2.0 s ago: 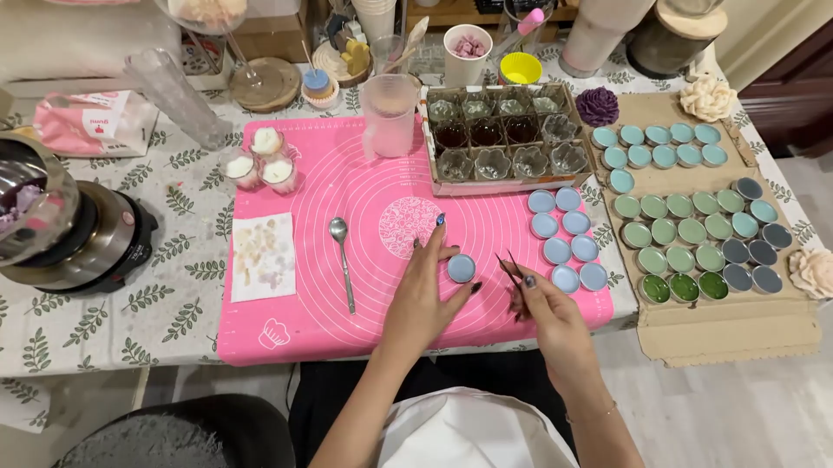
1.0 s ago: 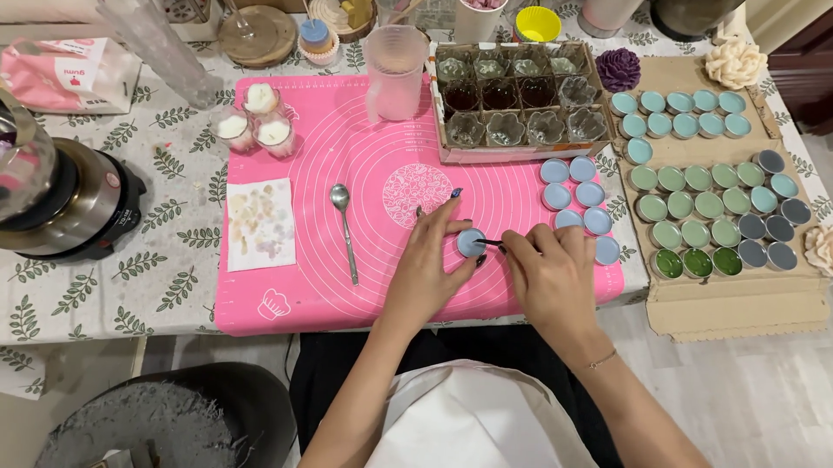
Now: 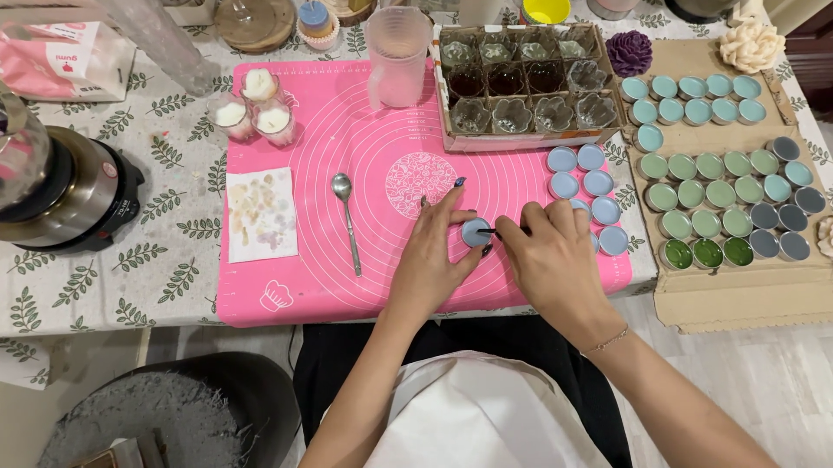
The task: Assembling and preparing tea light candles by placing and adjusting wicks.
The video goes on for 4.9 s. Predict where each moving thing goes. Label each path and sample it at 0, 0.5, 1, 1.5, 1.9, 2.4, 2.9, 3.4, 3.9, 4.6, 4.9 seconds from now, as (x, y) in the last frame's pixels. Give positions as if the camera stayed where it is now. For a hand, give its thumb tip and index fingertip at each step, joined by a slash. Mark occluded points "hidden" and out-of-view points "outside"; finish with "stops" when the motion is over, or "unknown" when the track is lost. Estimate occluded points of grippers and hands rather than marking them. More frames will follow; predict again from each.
black tweezers: (489, 231) (489, 234) (487, 238) (487, 238) (488, 237) (620, 243) (686, 278) (604, 281) (526, 249) (519, 243) (516, 244)
light blue tea light candle: (475, 233) (477, 234) (472, 238) (472, 239) (474, 239) (481, 209) stops
light blue tea light candle: (588, 245) (588, 245) (588, 245) (588, 245) (588, 245) (588, 245) (588, 245) (508, 246) stops
left hand: (481, 251)/(462, 185) (483, 257)/(454, 180) (492, 283)/(449, 203) (501, 272)/(460, 202) (482, 264)/(449, 211) (499, 231)/(472, 174) (607, 266)/(595, 208) (519, 265)/(498, 212) (509, 267)/(488, 212) stops
right hand: (503, 242)/(499, 224) (500, 244)/(500, 231) (509, 252)/(498, 231) (511, 254)/(497, 232) (500, 251)/(498, 232) (631, 259)/(636, 246) (685, 296)/(688, 283) (596, 282)/(598, 268) (536, 258)/(539, 251) (531, 255)/(534, 243) (526, 253)/(531, 245)

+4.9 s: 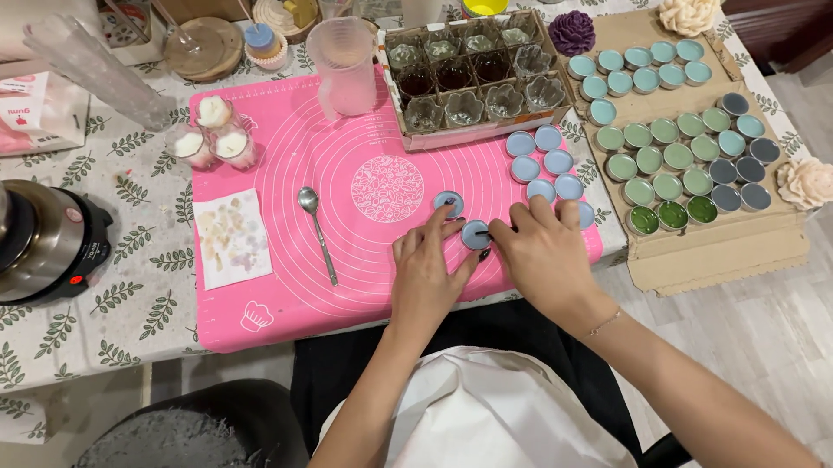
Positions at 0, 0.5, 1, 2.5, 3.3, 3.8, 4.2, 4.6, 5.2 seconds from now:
black tweezers: (485, 234) (484, 237) (481, 242) (521, 236) (497, 298) (518, 346) (527, 347) (525, 343) (592, 287)
light blue tea light candle: (475, 235) (473, 237) (469, 243) (460, 226) (478, 237) (494, 259) (499, 270) (501, 272) (451, 207)
left hand: (479, 256)/(449, 207) (493, 288)/(453, 212) (505, 300)/(454, 219) (430, 228)/(470, 220) (452, 248)/(486, 244) (471, 271)/(508, 246) (470, 281)/(513, 253) (475, 286)/(512, 259) (458, 223)/(430, 168)
right hand: (497, 242)/(500, 233) (499, 246)/(498, 238) (501, 253)/(493, 241) (527, 251)/(516, 245) (496, 298)/(496, 239) (512, 324)/(522, 275) (514, 324)/(531, 277) (515, 326)/(534, 275) (569, 287)/(579, 253)

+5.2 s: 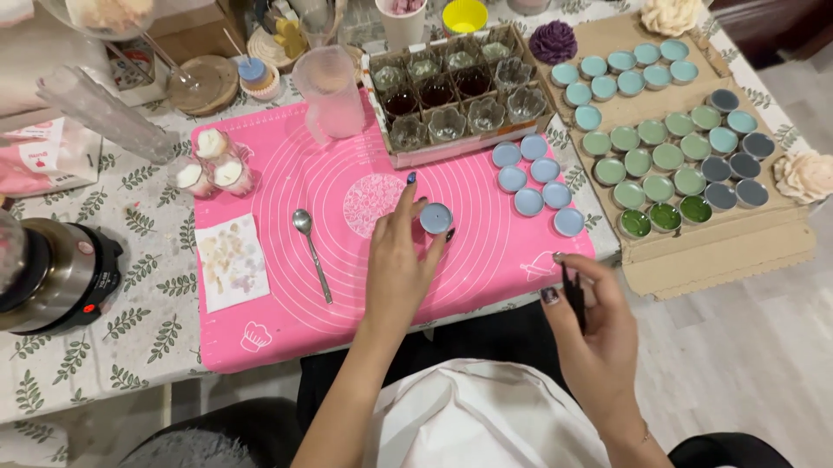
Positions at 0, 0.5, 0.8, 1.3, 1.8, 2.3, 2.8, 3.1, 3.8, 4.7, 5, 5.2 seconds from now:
black tweezers: (573, 292) (566, 287) (584, 263) (600, 280) (572, 263) (480, 265) (427, 264) (423, 263) (419, 265) (420, 262) (421, 263) (428, 258)
light blue tea light candle: (436, 218) (437, 214) (439, 208) (443, 200) stops
light blue tea light candle: (527, 202) (527, 202) (527, 202) (531, 197) (499, 229) (416, 249) (402, 252) (401, 250) (405, 255) (410, 258) (410, 259) (416, 254)
left hand: (443, 234)/(412, 182) (453, 229)/(410, 177) (502, 223)/(465, 166) (537, 218)/(548, 158) (519, 252)/(511, 184) (418, 240)/(427, 223) (372, 253)/(400, 218) (373, 254)/(396, 218) (379, 255)/(400, 224) (385, 254)/(405, 226) (384, 254)/(415, 228) (393, 260)/(424, 253)
right hand: (551, 293)/(559, 259) (539, 299)/(547, 264) (580, 277)/(568, 268) (591, 281)/(588, 269) (571, 275)/(562, 262) (472, 268)/(469, 252) (437, 281)/(432, 253) (435, 279)/(431, 252) (432, 283)/(426, 255) (432, 280)/(430, 257) (436, 279)/(430, 260) (442, 275)/(433, 251)

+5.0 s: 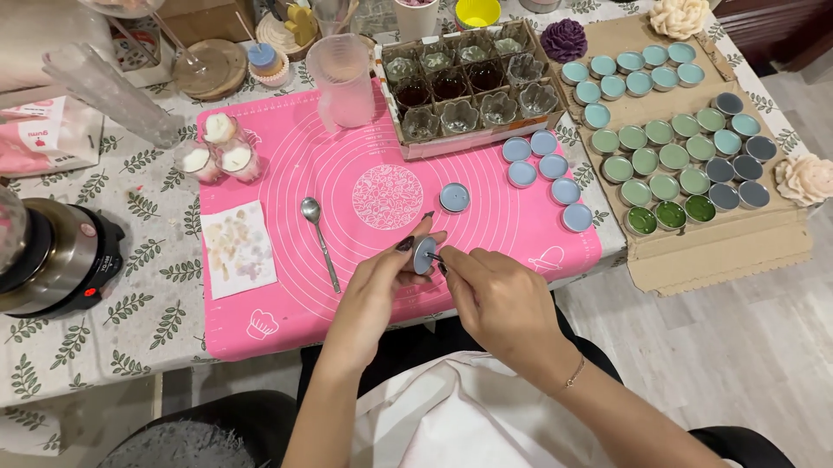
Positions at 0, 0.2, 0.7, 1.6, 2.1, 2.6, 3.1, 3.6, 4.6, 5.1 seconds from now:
black tweezers: (437, 259) (444, 255) (442, 264) (458, 254) (458, 249) (508, 246) (550, 265) (610, 259) (508, 265) (492, 263)
light blue tea light candle: (424, 255) (430, 250) (431, 259) (442, 247) (444, 245) (438, 228) (449, 187) (455, 198) stops
light blue tea light candle: (521, 173) (521, 173) (521, 173) (521, 173) (521, 173) (521, 173) (521, 173) (526, 171) (472, 254) (473, 255)
left hand: (401, 249)/(429, 224) (408, 255)/(438, 249) (419, 241)/(440, 253) (424, 263)/(426, 227) (429, 248)/(436, 221) (419, 224)/(439, 216) (453, 180)/(454, 165) (533, 190)/(522, 145) (492, 269)/(479, 223) (487, 272)/(478, 221)
right hand: (452, 275)/(446, 256) (459, 271)/(449, 247) (460, 280)/(452, 260) (470, 269)/(467, 255) (469, 264)/(466, 252) (505, 251)/(504, 245) (544, 265)/(543, 256) (598, 252)/(594, 246) (510, 272)/(509, 261) (504, 277)/(502, 268)

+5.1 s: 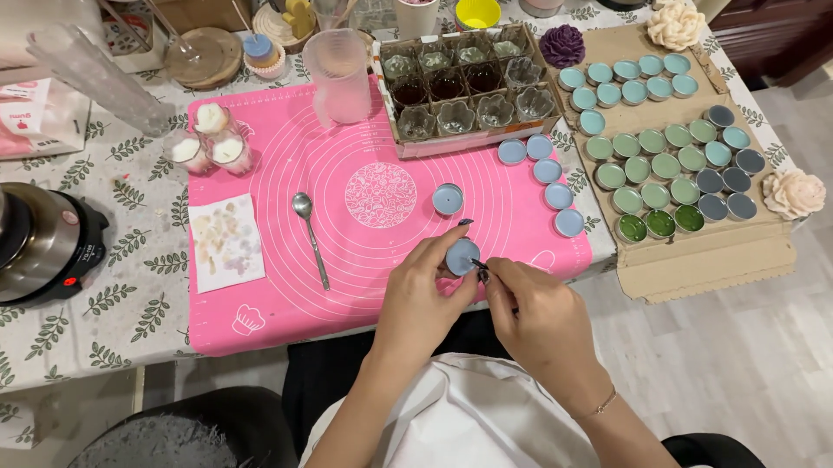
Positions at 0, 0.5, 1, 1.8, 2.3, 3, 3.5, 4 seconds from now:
black tweezers: (480, 265) (477, 266) (473, 267) (460, 261) (463, 247) (456, 253) (460, 251) (443, 269)
light blue tea light candle: (462, 256) (464, 260) (461, 262) (447, 255) (443, 240) (446, 247) (447, 247) (432, 269)
left hand: (475, 274)/(468, 222) (472, 283)/(461, 227) (438, 249)/(456, 234) (433, 250)/(447, 237) (415, 235)/(441, 215) (426, 249)/(441, 224) (427, 253)/(441, 226) (413, 242)/(440, 260)
right hand: (492, 280)/(491, 270) (489, 282)/(489, 277) (486, 282)/(484, 269) (472, 272)/(471, 267) (475, 262)/(474, 253) (469, 265)/(471, 259) (471, 260)/(464, 254) (457, 278)/(455, 276)

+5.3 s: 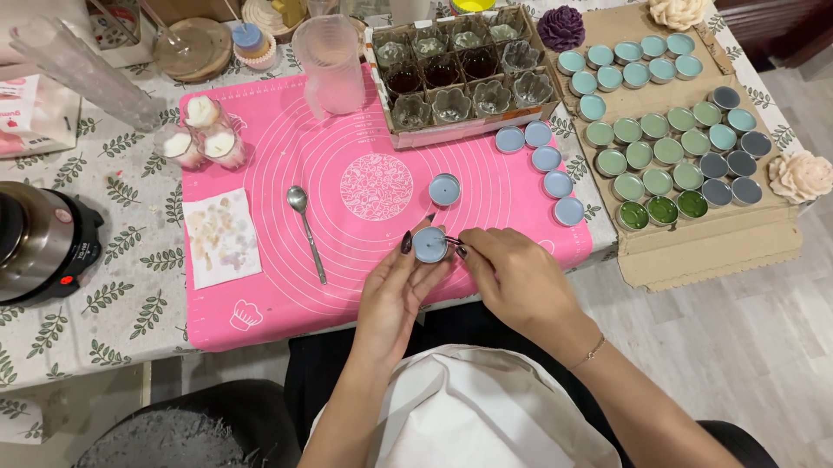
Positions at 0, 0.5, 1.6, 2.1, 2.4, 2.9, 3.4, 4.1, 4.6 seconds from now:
black tweezers: (456, 242) (469, 253) (487, 253) (509, 234) (530, 239) (649, 248) (582, 253) (506, 247) (497, 243)
light blue tea light candle: (429, 244) (441, 252) (448, 248) (417, 226) (423, 206) stops
light blue tea light candle: (569, 211) (569, 211) (569, 211) (569, 211) (569, 211) (569, 211) (499, 228) (487, 242) (485, 241)
left hand: (407, 246)/(428, 227) (414, 244)/(440, 240) (424, 241)/(442, 227) (402, 216)/(407, 210) (413, 185)/(412, 176) (603, 237)/(562, 177) (517, 243)/(497, 197) (494, 258)/(484, 222) (490, 258)/(481, 220)
right hand: (470, 257)/(464, 241) (489, 264)/(471, 241) (496, 261)/(483, 270) (515, 244)/(496, 249) (532, 249)/(514, 253) (648, 261)/(632, 246) (581, 258)/(573, 237) (517, 255)/(517, 247) (509, 252)/(514, 250)

